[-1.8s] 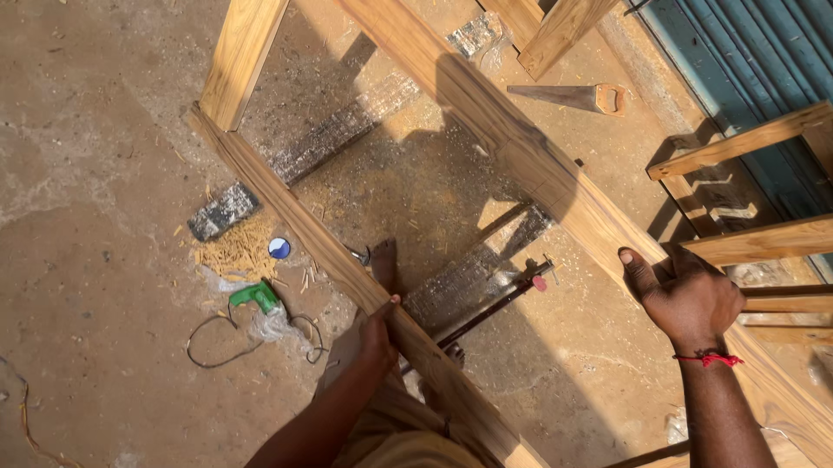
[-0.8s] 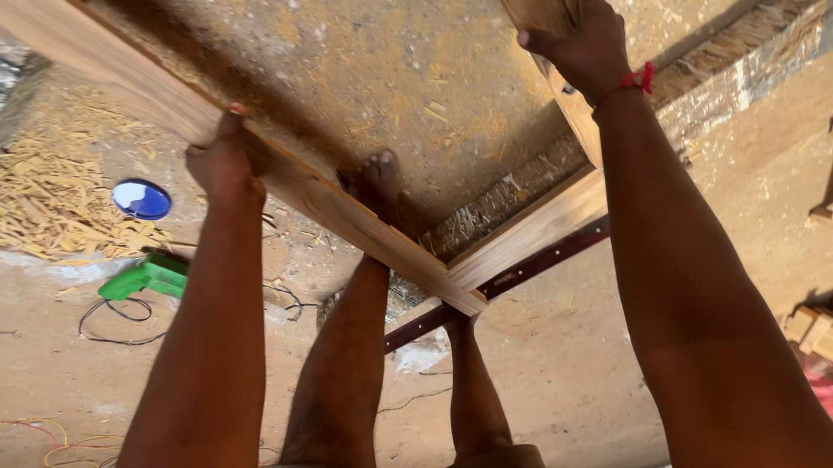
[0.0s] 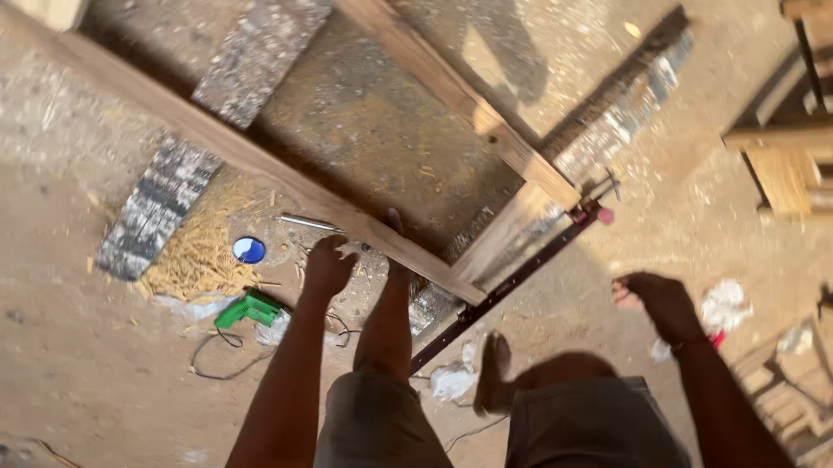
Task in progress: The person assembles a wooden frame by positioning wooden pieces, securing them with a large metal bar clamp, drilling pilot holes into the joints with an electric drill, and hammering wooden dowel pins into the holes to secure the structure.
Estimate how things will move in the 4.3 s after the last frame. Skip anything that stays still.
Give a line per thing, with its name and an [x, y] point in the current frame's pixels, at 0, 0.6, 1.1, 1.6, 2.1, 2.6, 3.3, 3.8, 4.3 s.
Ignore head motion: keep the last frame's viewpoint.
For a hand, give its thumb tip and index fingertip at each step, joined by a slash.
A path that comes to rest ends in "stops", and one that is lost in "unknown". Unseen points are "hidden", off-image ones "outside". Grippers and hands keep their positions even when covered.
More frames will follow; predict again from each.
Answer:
wooden frame: [306, 124] [306, 124] [306, 124] [306, 124] [424, 210] [452, 201] [451, 212] [466, 257] [466, 260]
left hand: [355, 253]/[343, 237] [445, 286]/[433, 263] [547, 341]/[545, 315] [502, 326]/[507, 303] [535, 291]/[549, 269] [527, 284]/[534, 253] [525, 284]/[532, 252] [589, 328]/[593, 309] [596, 334]/[597, 308]
right hand: [626, 282]/[613, 284] [622, 382]/[625, 390] outside [434, 460]/[423, 461] [419, 345]/[406, 352] [414, 329]/[400, 338] [414, 334]/[397, 341] [447, 378]/[435, 369] [462, 369]/[442, 373]

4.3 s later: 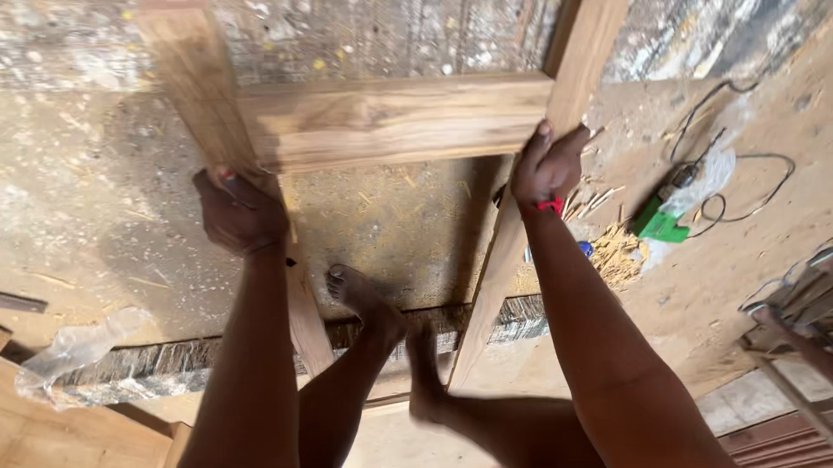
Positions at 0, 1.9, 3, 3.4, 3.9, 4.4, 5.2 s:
wooden frame: [391, 208] [396, 175] stops
long dark red bar clamp: hidden hidden [458, 190] [450, 176] [454, 176] [439, 173] [440, 169]
left hand: [222, 166]/[216, 163] [192, 155]/[180, 158] [107, 278]/[110, 256] [113, 267]/[109, 254] [161, 257]/[112, 250] [151, 262]/[99, 252] [42, 208]/[46, 198]

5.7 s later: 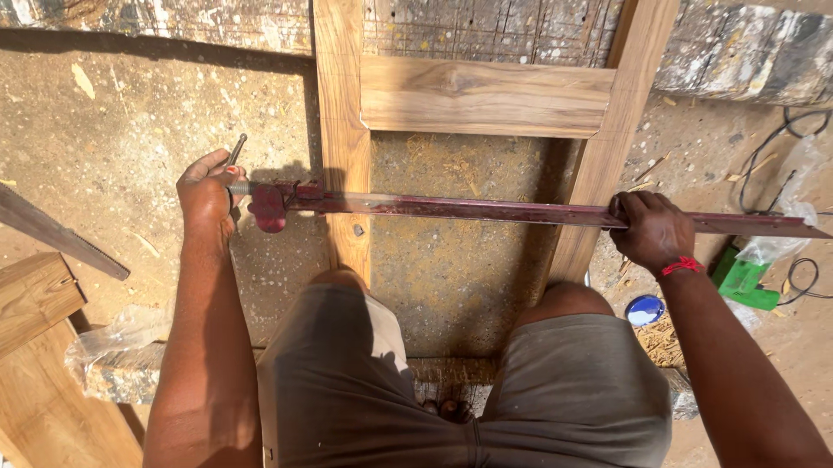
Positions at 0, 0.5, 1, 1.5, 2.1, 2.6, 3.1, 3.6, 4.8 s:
long dark red bar clamp: [508, 212] [513, 212] [512, 208] [518, 207] [504, 189] [516, 196] [519, 195] [503, 196] [489, 191]
left hand: [232, 171]/[225, 155] [230, 157]/[235, 162] [217, 219]/[213, 203] [230, 123]/[227, 128] [220, 147]/[231, 161] [220, 146]/[231, 160] [217, 150]/[227, 162] [225, 146]/[236, 161] [210, 174]/[208, 167]
right hand: [616, 226]/[620, 211] [614, 219]/[621, 204] [617, 215]/[623, 202] [623, 214]/[628, 201] [628, 202]/[634, 188] [623, 202]/[630, 195] [639, 205]/[639, 188] [609, 222]/[628, 167] [432, 200]/[439, 188]

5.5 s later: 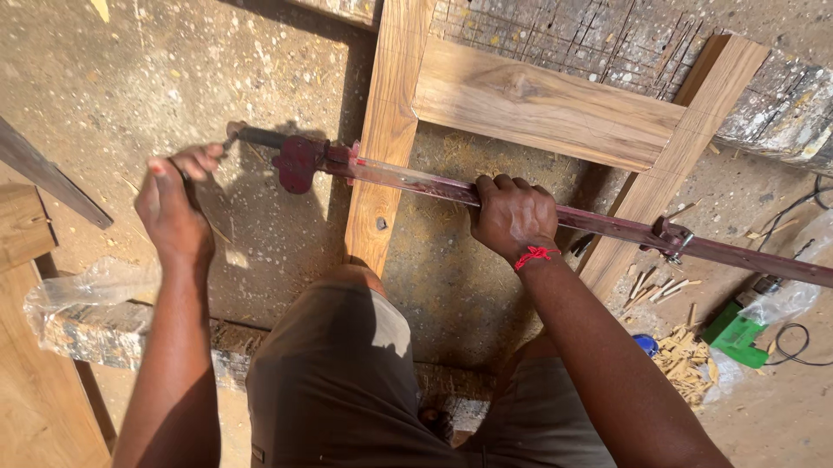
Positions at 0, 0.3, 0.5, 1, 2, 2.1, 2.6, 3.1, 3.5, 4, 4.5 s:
long dark red bar clamp: [540, 212] [542, 212] [538, 209] [534, 204] [541, 211] [541, 215] [537, 211] [544, 204] [552, 207] [543, 203] [550, 194]
left hand: [154, 143]/[199, 164] [228, 119]/[212, 140] [224, 143]/[226, 164] [231, 128]/[234, 112] [237, 113]/[213, 119] [241, 131]/[207, 128] [245, 134]/[236, 138] [235, 90]/[248, 95] [237, 107]/[238, 107] [189, 25]/[195, 30] [148, 85]/[167, 91]

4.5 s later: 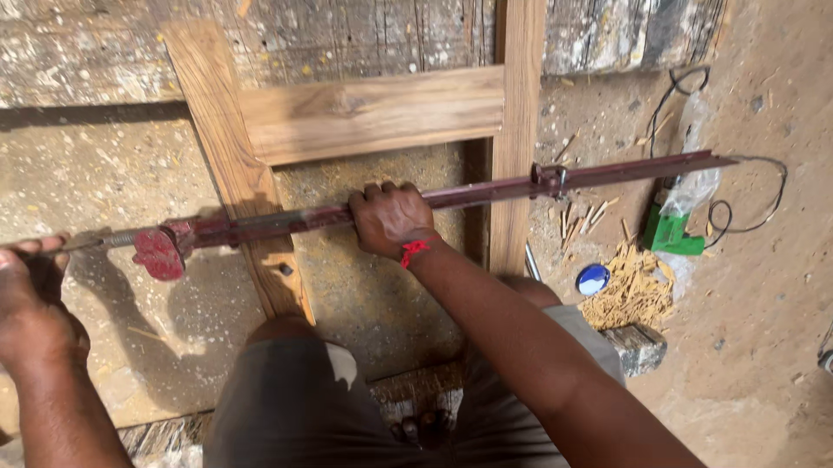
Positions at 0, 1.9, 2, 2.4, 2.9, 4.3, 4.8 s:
long dark red bar clamp: [429, 200] [442, 211] [442, 210] [441, 214] [429, 211] [386, 190] [405, 164]
steel claw hammer: [531, 263] hidden outside [525, 35] [503, 14] [533, 153] [522, 196]
left hand: [10, 258]/[33, 256] [438, 183]/[416, 195] [439, 182]/[417, 194] [439, 183]/[418, 198] [433, 179]/[415, 193] [403, 162]/[389, 173] [400, 142]/[378, 149]

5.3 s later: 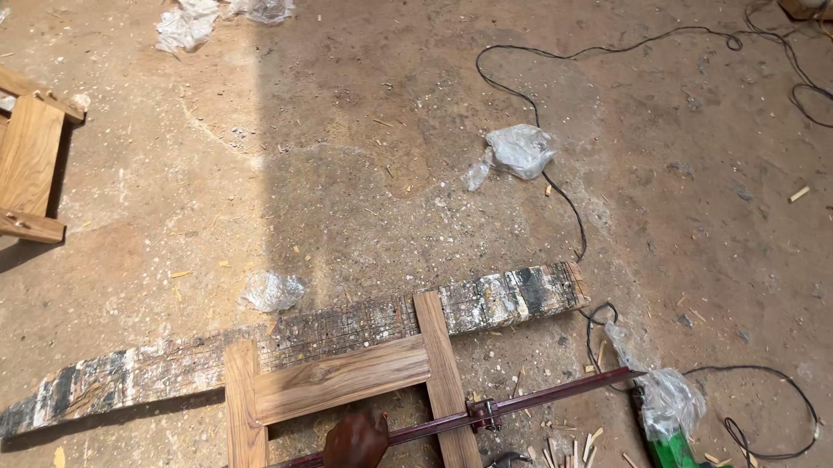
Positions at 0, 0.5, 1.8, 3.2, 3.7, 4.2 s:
long dark red bar clamp: [416, 432] [380, 450] [384, 453] [440, 426] stops
green electric drill: [668, 439] [668, 439] outside outside outside outside
left hand: [384, 415]/[371, 417] [374, 427]/[361, 429] [377, 427]/[364, 432] outside/[460, 462] outside outside

